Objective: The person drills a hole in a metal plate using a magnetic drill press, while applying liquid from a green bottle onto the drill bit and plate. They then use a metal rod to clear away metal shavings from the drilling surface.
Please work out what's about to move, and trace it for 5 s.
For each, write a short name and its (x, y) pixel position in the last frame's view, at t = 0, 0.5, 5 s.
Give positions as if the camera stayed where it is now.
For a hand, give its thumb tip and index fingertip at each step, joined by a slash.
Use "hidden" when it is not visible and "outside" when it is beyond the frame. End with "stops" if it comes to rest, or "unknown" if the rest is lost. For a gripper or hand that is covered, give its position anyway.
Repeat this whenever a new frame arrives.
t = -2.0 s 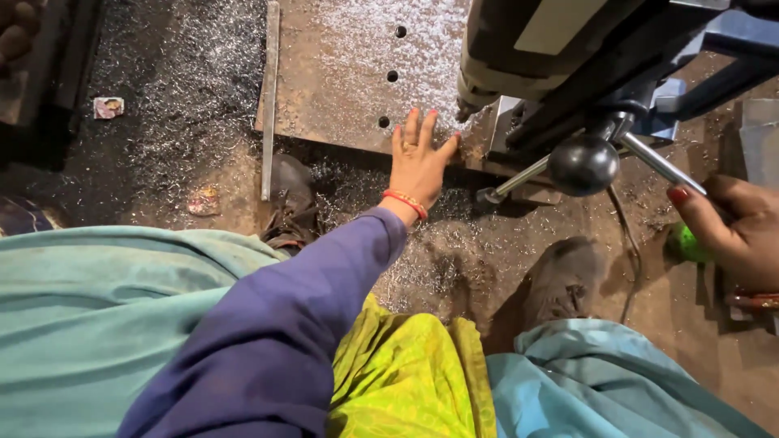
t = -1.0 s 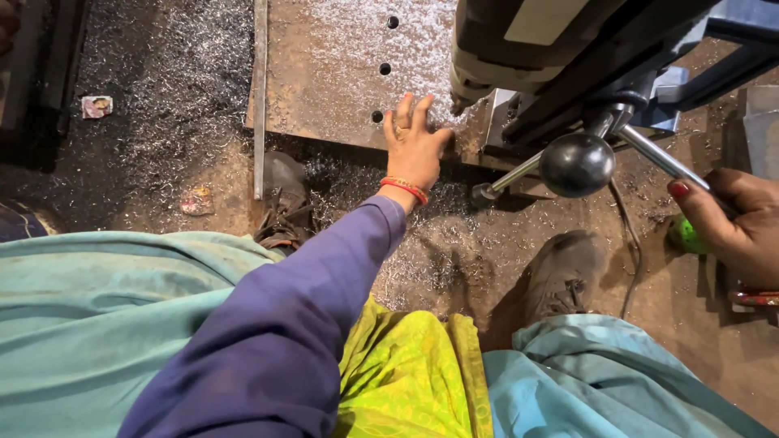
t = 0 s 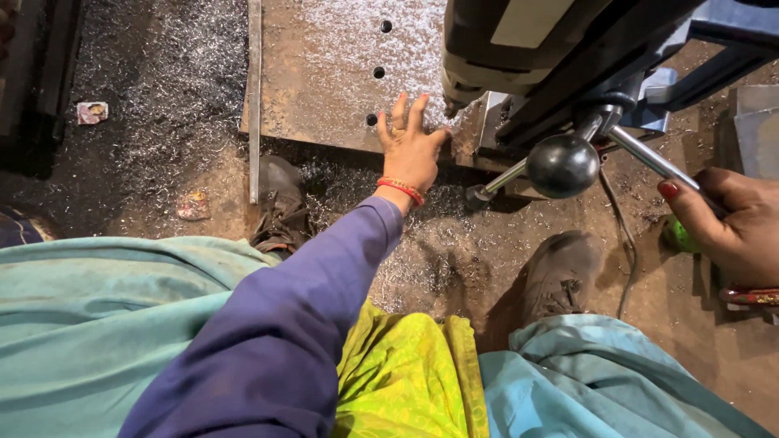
left hand: (429, 147)/(449, 137) (414, 100)/(397, 107) unknown
right hand: (664, 188)/(683, 206) (673, 193)/(688, 212) (697, 168)/(693, 182)

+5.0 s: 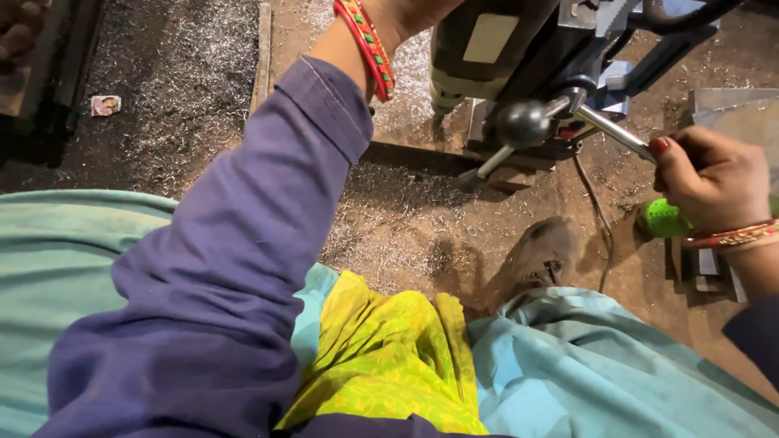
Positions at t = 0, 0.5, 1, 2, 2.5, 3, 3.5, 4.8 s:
magnetic drill press with feed handles: (542, 67) (544, 72) (547, 62) (537, 61) (535, 53) (538, 39) (541, 25) (546, 30)
right hand: (659, 146)/(658, 161) (670, 163)/(682, 140) (670, 157)/(671, 137) (653, 173)/(658, 145) (739, 121)/(675, 125) (560, 149)/(608, 82) (564, 145)/(599, 84) (546, 142)/(615, 76)

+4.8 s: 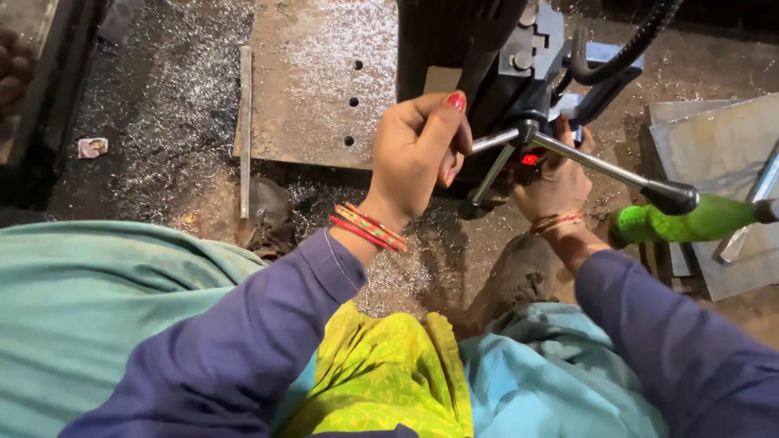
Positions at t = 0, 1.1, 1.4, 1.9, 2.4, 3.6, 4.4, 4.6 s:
magnetic drill press with feed handles: (502, 79) (509, 105) (504, 105) (501, 109) (530, 114) (519, 62) (520, 81) (520, 82)
left hand: (455, 98)/(460, 153) (464, 144)/(445, 150) (451, 168)/(437, 168) (466, 160)/(439, 154) (500, 122)/(495, 131) (455, 180)/(448, 179) (479, 190)/(458, 192) (479, 186)/(459, 187)
right hand: (515, 172)/(567, 112) (609, 170)/(631, 169) (598, 168)/(628, 164) (598, 173)/(630, 161) (495, 193)/(497, 219) (618, 181)/(639, 176) (613, 176)/(634, 189) (613, 177)/(633, 186)

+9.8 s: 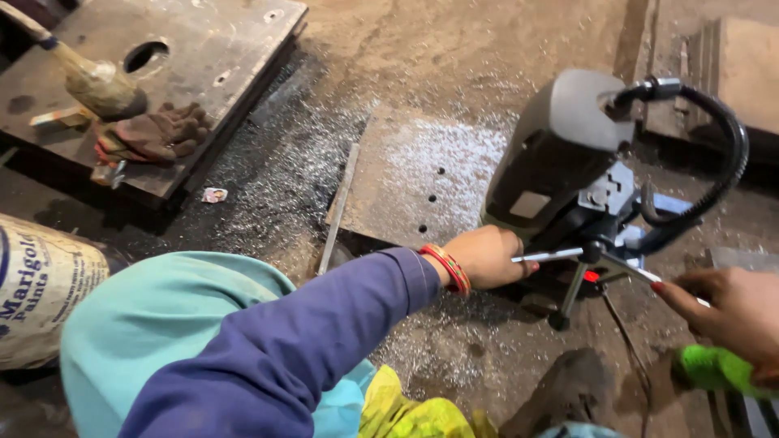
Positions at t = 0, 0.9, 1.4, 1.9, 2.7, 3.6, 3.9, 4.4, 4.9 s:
magnetic drill press with feed handles: (575, 189) (571, 198) (571, 186) (555, 181) (568, 194) (563, 207) stops
green plastic bottle: (724, 370) (724, 370) (724, 370) (764, 370) (736, 416) (545, 369) (519, 358) (521, 363) (524, 364)
left hand: (538, 269)/(510, 266) (525, 265)/(511, 264) (532, 265)/(519, 263) (511, 253)/(494, 257) (516, 265)/(502, 258) stops
right hand: (653, 289)/(668, 297) (670, 289)/(690, 300) outside (711, 374)/(771, 391) outside/(736, 400) (531, 380)/(549, 358) (499, 362)/(525, 346) stops

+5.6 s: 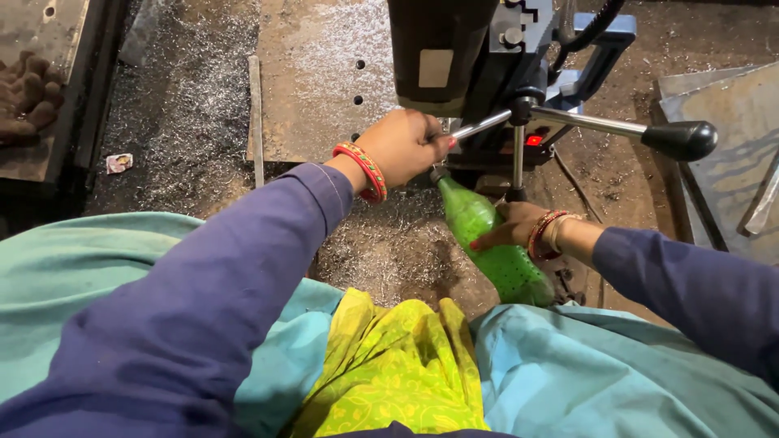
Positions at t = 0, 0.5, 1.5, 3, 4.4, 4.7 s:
green plastic bottle: (492, 243) (493, 244) (451, 235) (418, 233) stops
right hand: (472, 249)/(496, 223) (473, 249)/(499, 226) (439, 238)/(453, 228) (649, 132)/(640, 116) (618, 101)/(598, 102) (619, 99)/(599, 102)

